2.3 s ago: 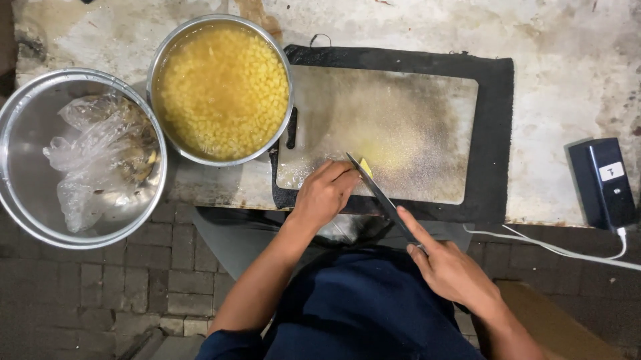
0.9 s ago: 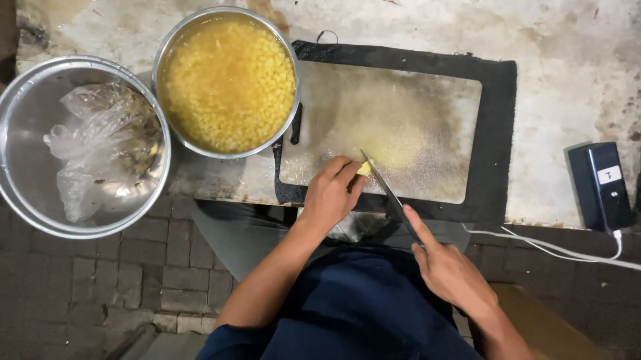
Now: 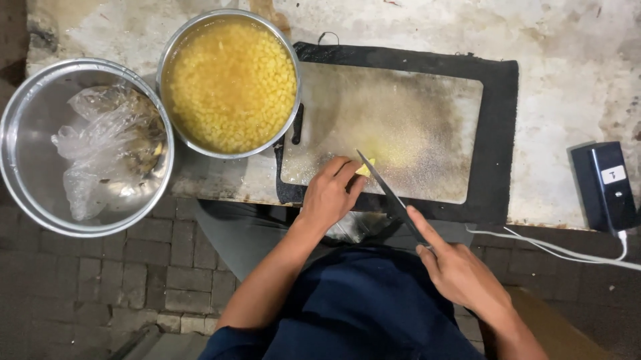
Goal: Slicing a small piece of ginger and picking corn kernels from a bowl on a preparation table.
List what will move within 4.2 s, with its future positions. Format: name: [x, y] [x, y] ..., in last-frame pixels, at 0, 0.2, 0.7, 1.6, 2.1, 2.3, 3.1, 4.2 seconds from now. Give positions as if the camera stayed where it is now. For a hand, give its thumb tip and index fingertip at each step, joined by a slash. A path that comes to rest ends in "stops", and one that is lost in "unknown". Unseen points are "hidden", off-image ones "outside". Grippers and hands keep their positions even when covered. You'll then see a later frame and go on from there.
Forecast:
kitchen knife with black handle: [400, 206] [397, 207] [397, 210] [411, 216] [399, 220] [391, 214] [325, 194] [409, 211]
left hand: [362, 177]/[360, 164] [362, 176]/[362, 166] [357, 176]/[358, 168] [352, 175]/[355, 167] [362, 178]/[374, 158] [364, 180]/[369, 156] [263, 108]/[246, 89] [258, 63]/[226, 81]
right hand: [419, 251]/[412, 204] [414, 247]/[404, 202] [419, 252]/[409, 205] [424, 251]/[417, 204] [403, 243]/[399, 200] [394, 235]/[392, 193] [336, 212]/[316, 161] [413, 237]/[418, 188]

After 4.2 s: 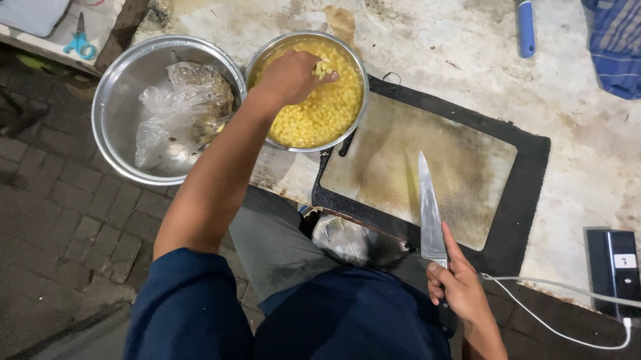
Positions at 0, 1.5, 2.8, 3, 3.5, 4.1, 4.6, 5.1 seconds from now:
left hand: [340, 76]/[308, 84] [321, 88]/[328, 74] [302, 142]/[298, 77] [300, 124]/[300, 81] [323, 69]/[302, 54] [311, 129]/[297, 67] [317, 80]/[301, 58] [297, 98]/[307, 63]
right hand: [432, 265]/[446, 221] [421, 268]/[433, 226] stops

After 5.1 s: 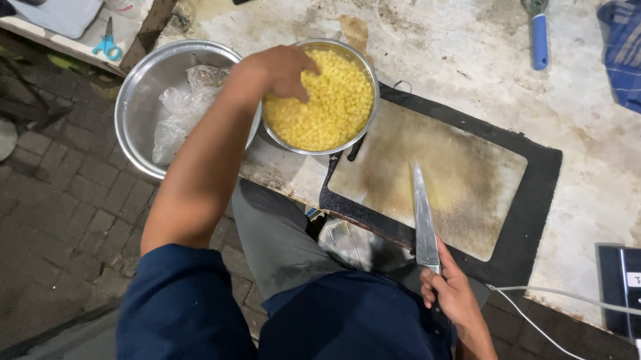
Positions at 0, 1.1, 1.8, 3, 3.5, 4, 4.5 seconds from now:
kitchen knife with black handle: [427, 248] [426, 248] [425, 248] [425, 247] [426, 247] [426, 246] [443, 250]
left hand: [308, 102]/[319, 68] [299, 107]/[304, 93] [301, 102]/[295, 87] [284, 53]/[294, 56] [284, 65]/[288, 65] [307, 84]/[301, 75] [306, 94]/[299, 92]
right hand: [425, 270]/[435, 231] [424, 269]/[435, 231] [423, 270]/[432, 233] [423, 269]/[431, 232] [424, 270]/[430, 233] [424, 270]/[431, 234] [440, 271]/[452, 236]

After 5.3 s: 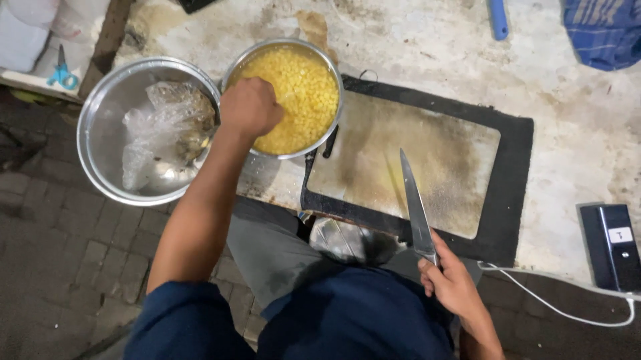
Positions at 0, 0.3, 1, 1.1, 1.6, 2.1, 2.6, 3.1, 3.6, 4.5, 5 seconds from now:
kitchen knife with black handle: [422, 238] [420, 238] [416, 237] [416, 236] [413, 237] [411, 237] [411, 239] [430, 225] [419, 226] [423, 231] [434, 231]
yellow ginger slice: hidden hidden [275, 114] [272, 117] [270, 116] [268, 115] [266, 114] [369, 175] [390, 176] stops
left hand: [263, 108]/[261, 115] [281, 114]/[280, 121] [271, 125]/[258, 122] [274, 115]/[252, 114] [284, 132]/[275, 132] [275, 125]/[266, 136] [273, 113]/[273, 111] [371, 165]/[361, 175] [381, 180]/[381, 177] [383, 178]/[383, 177] [385, 183]/[381, 176]
right hand: [422, 262]/[427, 225] [421, 260]/[425, 224] [417, 259]/[420, 224] [417, 259]/[419, 223] [413, 261]/[415, 223] [412, 260]/[414, 224] [412, 261]/[414, 226] [430, 253]/[437, 217] [429, 262]/[428, 223] [431, 251]/[424, 216] [439, 259]/[443, 218]

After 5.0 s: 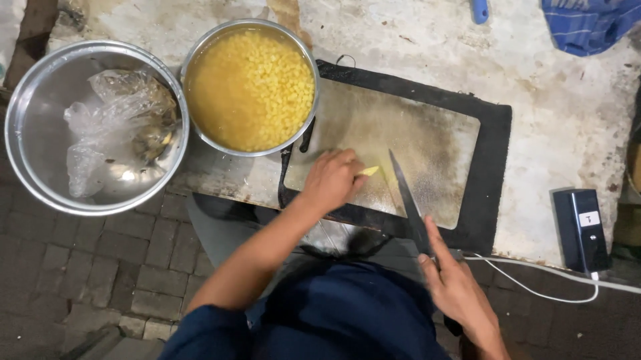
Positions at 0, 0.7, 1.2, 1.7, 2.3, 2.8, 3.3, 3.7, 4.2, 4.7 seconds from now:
kitchen knife with black handle: [418, 229] [405, 226] [400, 229] [395, 231] [395, 232] [393, 236] [412, 246] [386, 232] [381, 234] [378, 234]
yellow ginger slice: [369, 171] [365, 178] [365, 177] [366, 176] [368, 175] [367, 176] [366, 176] [360, 177] [357, 175] [355, 177]
left hand: [367, 179]/[362, 172] [363, 189]/[360, 172] [359, 187]/[358, 174] [358, 187]/[356, 179] [355, 186]/[355, 182] [354, 186]/[355, 182] [359, 189]/[364, 167] [357, 186]/[360, 166] [354, 189]/[350, 165] [351, 185]/[350, 175]
right hand: [423, 257]/[426, 215] [418, 263]/[414, 220] [415, 268]/[411, 225] [408, 267]/[402, 225] [410, 269]/[401, 227] [406, 270]/[397, 231] [417, 268]/[421, 227] [389, 252]/[395, 213] [383, 251]/[387, 212] [380, 252]/[384, 213]

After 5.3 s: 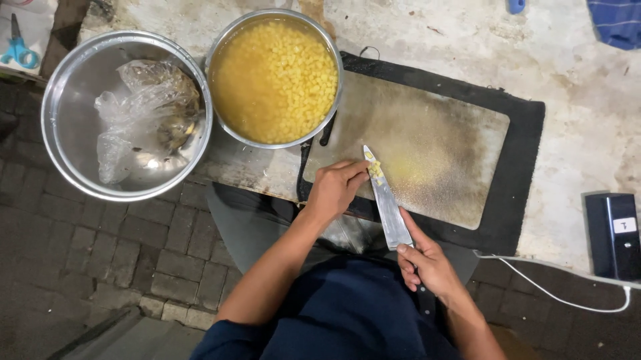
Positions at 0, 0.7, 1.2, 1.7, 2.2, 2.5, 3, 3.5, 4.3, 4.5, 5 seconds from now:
kitchen knife with black handle: [395, 228] [358, 184] [438, 225] [399, 236] [410, 216] [412, 223] [417, 224] [420, 213] [416, 215] [422, 214] [413, 216]
yellow ginger slice: [375, 168] [308, 100] hidden hidden hidden hidden hidden hidden hidden hidden hidden
small yellow ginger piece: hidden hidden hidden hidden hidden hidden [256, 89] [308, 122] [389, 173] stops
left hand: [366, 175]/[369, 164] [347, 172]/[340, 124] [342, 150]/[336, 158] [363, 157]/[361, 157] [271, 97]/[253, 104] [252, 106]/[262, 98] [246, 91]/[258, 90] [365, 171]/[377, 165] [380, 178]/[386, 181] [378, 176]/[385, 179] [385, 178]/[389, 177]
right hand: [399, 248]/[402, 208] [375, 204]/[361, 154] [445, 246]/[448, 202] [405, 255]/[405, 213] [417, 240]/[422, 196] [417, 247]/[423, 204] [423, 250]/[427, 206] [427, 247]/[430, 209] [429, 248]/[421, 209] [435, 248]/[429, 206] [426, 245]/[416, 206]

